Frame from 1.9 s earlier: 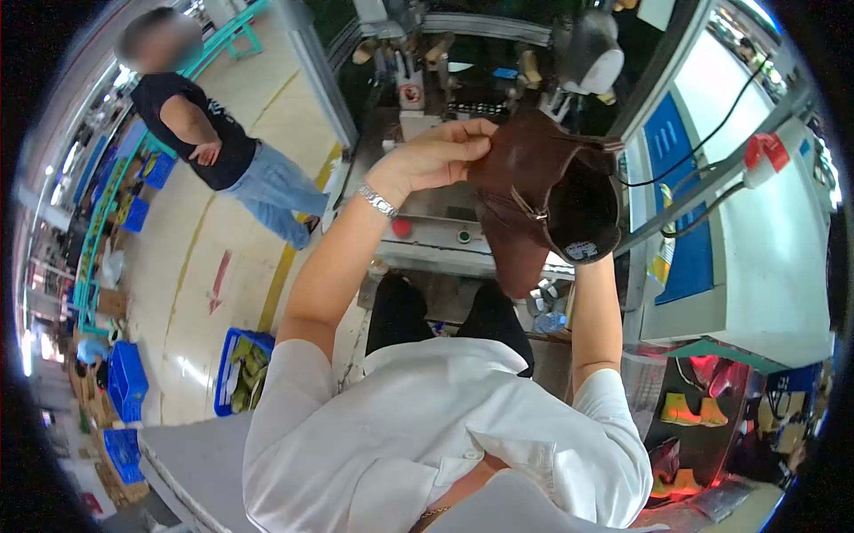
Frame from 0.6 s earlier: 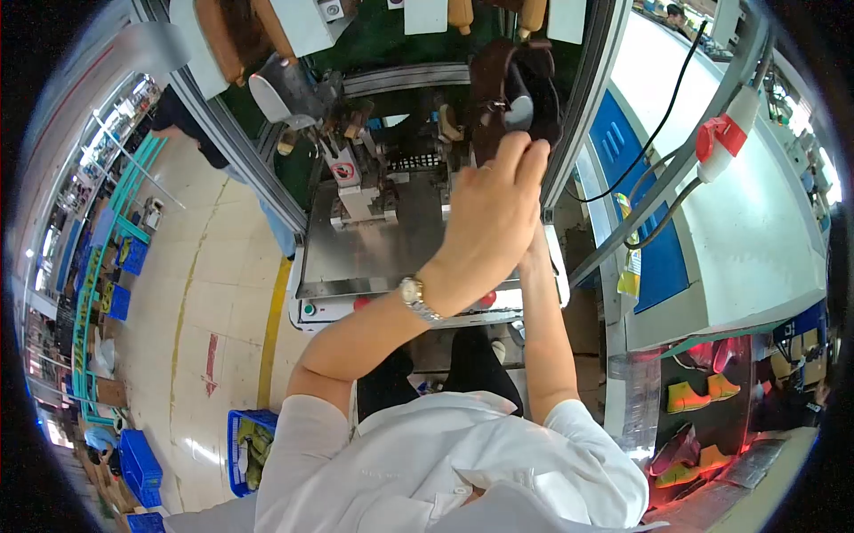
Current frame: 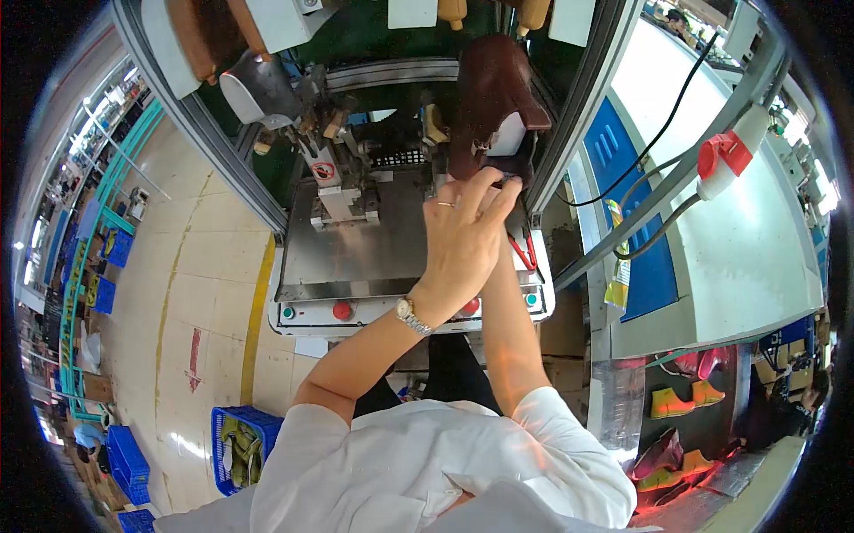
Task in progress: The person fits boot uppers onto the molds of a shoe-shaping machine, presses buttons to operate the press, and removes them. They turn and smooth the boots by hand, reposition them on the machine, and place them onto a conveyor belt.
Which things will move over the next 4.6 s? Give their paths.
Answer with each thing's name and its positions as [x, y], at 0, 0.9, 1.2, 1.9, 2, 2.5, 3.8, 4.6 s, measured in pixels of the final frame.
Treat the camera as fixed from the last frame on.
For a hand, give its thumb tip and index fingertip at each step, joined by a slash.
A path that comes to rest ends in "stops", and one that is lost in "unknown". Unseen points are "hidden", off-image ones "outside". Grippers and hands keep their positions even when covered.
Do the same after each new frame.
brown leather boot upper: [494, 107] [500, 108] [488, 118] [494, 85] [496, 84] [496, 101] [486, 72] [477, 122]
left hand: [487, 221]/[513, 183] [511, 226]/[515, 209] [527, 206]/[542, 213] [524, 133]/[541, 158] [526, 132]/[541, 159] [508, 192]/[528, 211] [486, 121]/[474, 123] [563, 260]/[562, 281]
right hand: [489, 173]/[475, 161] [493, 177]/[472, 175] [507, 188]/[483, 184] [503, 180]/[487, 177] [501, 178]/[485, 174] [538, 213]/[540, 206] [546, 292]/[559, 286] [557, 312]/[569, 304]

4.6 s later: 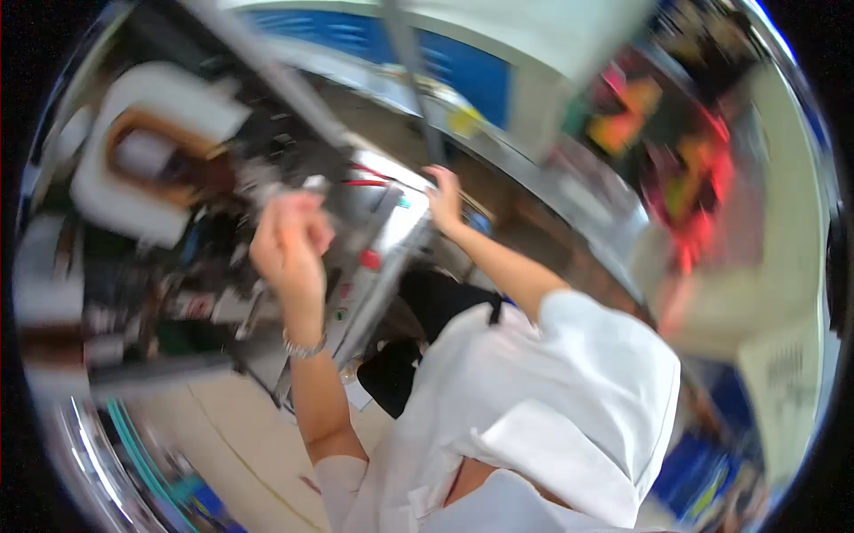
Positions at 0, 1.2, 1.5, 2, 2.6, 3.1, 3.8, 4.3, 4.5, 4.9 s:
brown leather boot upper: [663, 176] [532, 173] [318, 271] [297, 361] [323, 361] [337, 356] [365, 339] [341, 280] [343, 292] [307, 349]
left hand: [286, 202]/[315, 208] [437, 260]/[475, 248] [253, 309]/[281, 268] [278, 358]/[283, 332] [252, 397]/[265, 355] [248, 363]/[264, 341] [278, 311]/[312, 300] [251, 290]/[270, 276] [244, 306]/[265, 294] [230, 364]/[246, 358]
right hand: [432, 189]/[433, 173] [582, 134]/[561, 119] [427, 328]/[426, 330] [322, 312]/[312, 313] [281, 311]/[269, 306] [300, 317]/[285, 314] [333, 270]/[336, 280] [329, 248]/[323, 265] [329, 236]/[326, 255] [336, 216]/[342, 227]

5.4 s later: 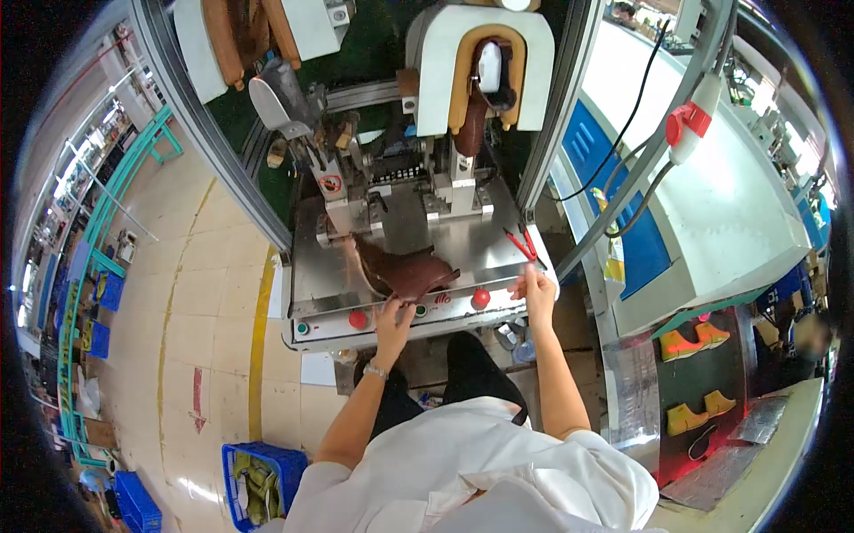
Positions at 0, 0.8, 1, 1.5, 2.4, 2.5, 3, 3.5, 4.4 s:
brown leather boot upper: hidden [691, 365] [691, 365] [691, 365] [607, 315] [553, 276] [484, 256] stops
left hand: [412, 306]/[405, 303] [396, 305]/[385, 294] [397, 314]/[386, 301] [414, 327]/[410, 317] [457, 291]/[463, 287] [459, 290]/[466, 285] [408, 305]/[412, 297] [536, 257]/[540, 252] [548, 124]/[558, 151]
right hand: [525, 268]/[519, 279] [513, 281]/[512, 278] [546, 320]/[542, 325] [652, 373]/[657, 369] [647, 292]/[646, 286] [595, 244]/[594, 244] [536, 192]/[535, 185] [545, 170]/[540, 164] [495, 162]/[487, 157]

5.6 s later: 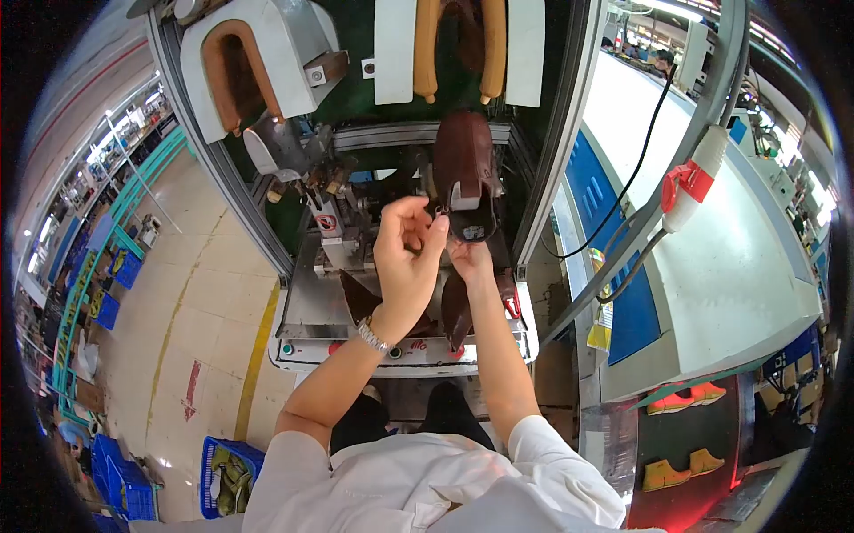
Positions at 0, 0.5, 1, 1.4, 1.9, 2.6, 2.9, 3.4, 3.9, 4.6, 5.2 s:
brown leather boot upper: [466, 171] [484, 186] [515, 354] [545, 392] [575, 415] [685, 415] [709, 412] stops
brown leather boot upper: [363, 301] [363, 301] [363, 301] [363, 301] [363, 301] [363, 301] [363, 301] [363, 301] [363, 301] [363, 301] [380, 321]
left hand: [442, 220]/[430, 205] [447, 138]/[475, 116] [549, 312]/[554, 285] [584, 345]/[580, 327] [659, 470]/[665, 443] [486, 336]/[493, 310] [399, 341]/[402, 328] [384, 356]/[385, 347] [361, 342]/[359, 331] [372, 333]/[372, 324] [384, 324]/[377, 323]
right hand: [464, 222]/[462, 214] [495, 248]/[485, 244] [550, 359]/[521, 343] [582, 434]/[572, 405] [575, 459]/[615, 441] [656, 445]/[659, 448] [560, 445]/[567, 441] [524, 377]/[525, 371] [499, 378]/[500, 372] [497, 393]/[499, 386] [496, 383]/[496, 376]

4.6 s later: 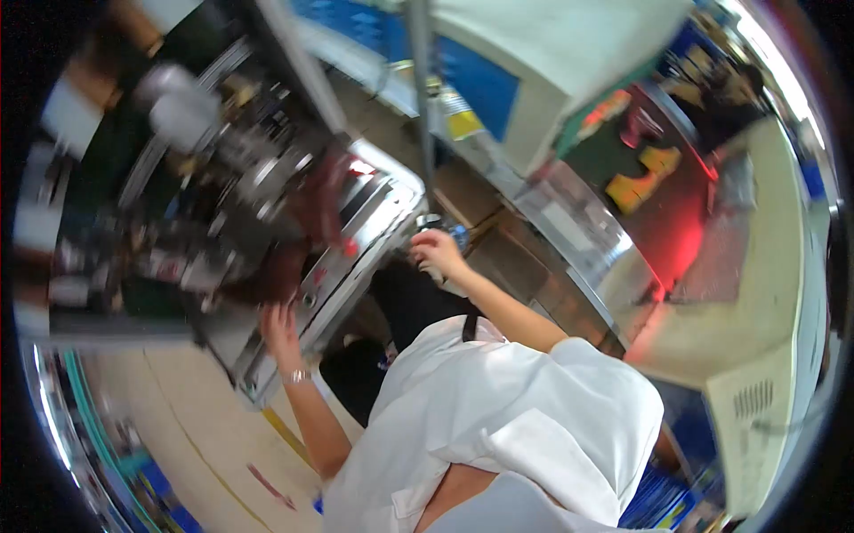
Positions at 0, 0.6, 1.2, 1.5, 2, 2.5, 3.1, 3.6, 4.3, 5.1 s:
brown leather boot upper: [271, 277] [260, 287] [272, 247] [203, 115] [208, 122] [197, 108] [202, 107] [199, 103] [200, 103] [173, 115]
left hand: [273, 307]/[269, 299] [263, 293]/[261, 297] [179, 271]/[190, 229] [121, 134]/[129, 120] [137, 167]/[119, 162] [233, 186]/[209, 148] [234, 194]/[213, 151] [238, 194]/[210, 152] [240, 200]/[216, 152] [229, 192]/[200, 167]
right hand: [416, 248]/[412, 242] [400, 242]/[394, 237] [244, 147]/[250, 145] [200, 53]/[194, 56] [240, 112]/[231, 121] [249, 144]/[239, 157] [253, 144]/[241, 154] [247, 146]/[239, 158] [250, 148]/[243, 156] [330, 139]/[334, 126]

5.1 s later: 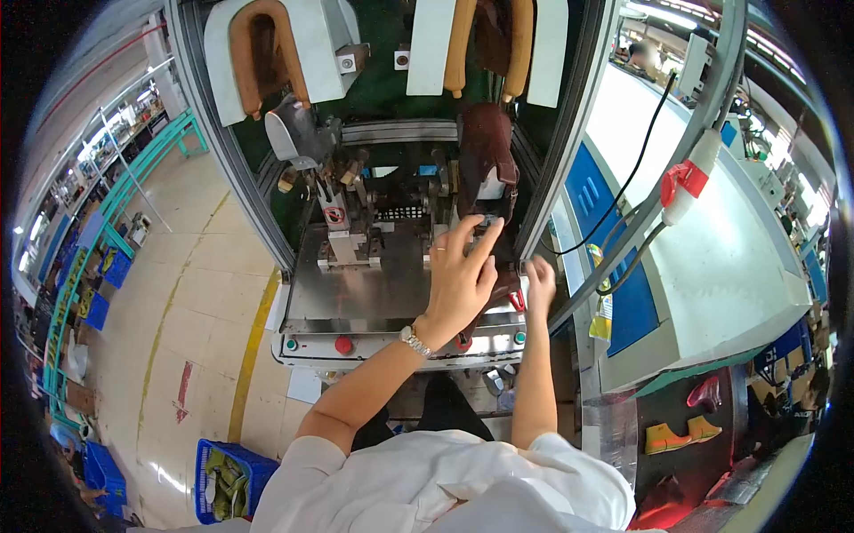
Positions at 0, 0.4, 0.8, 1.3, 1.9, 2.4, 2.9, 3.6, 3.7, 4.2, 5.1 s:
brown leather boot upper: [486, 160] [487, 160] [478, 126] [478, 130] [471, 176] stops
brown leather boot upper: [496, 293] [496, 293] [496, 293] [496, 293] [496, 293] [468, 315] [435, 296] [472, 335] [483, 350] [506, 348] [448, 343]
left hand: [485, 256]/[492, 226] [483, 216]/[465, 233] [481, 157]/[461, 182] [471, 163]/[464, 182] [458, 212]/[456, 221] [447, 301]/[458, 303] [438, 325]/[439, 315] [448, 356]/[451, 332] [451, 353]/[453, 327] [435, 328]/[441, 312] [405, 313]/[431, 302]
right hand: [526, 266]/[533, 260] [521, 338]/[546, 330] [533, 329]/[552, 333] [537, 329]/[549, 332] [533, 316]/[546, 311] [507, 297]/[507, 290] [437, 331]/[446, 326] [491, 300]/[493, 298] [503, 299]/[506, 298] [509, 326]/[540, 294] [479, 310]/[462, 303]

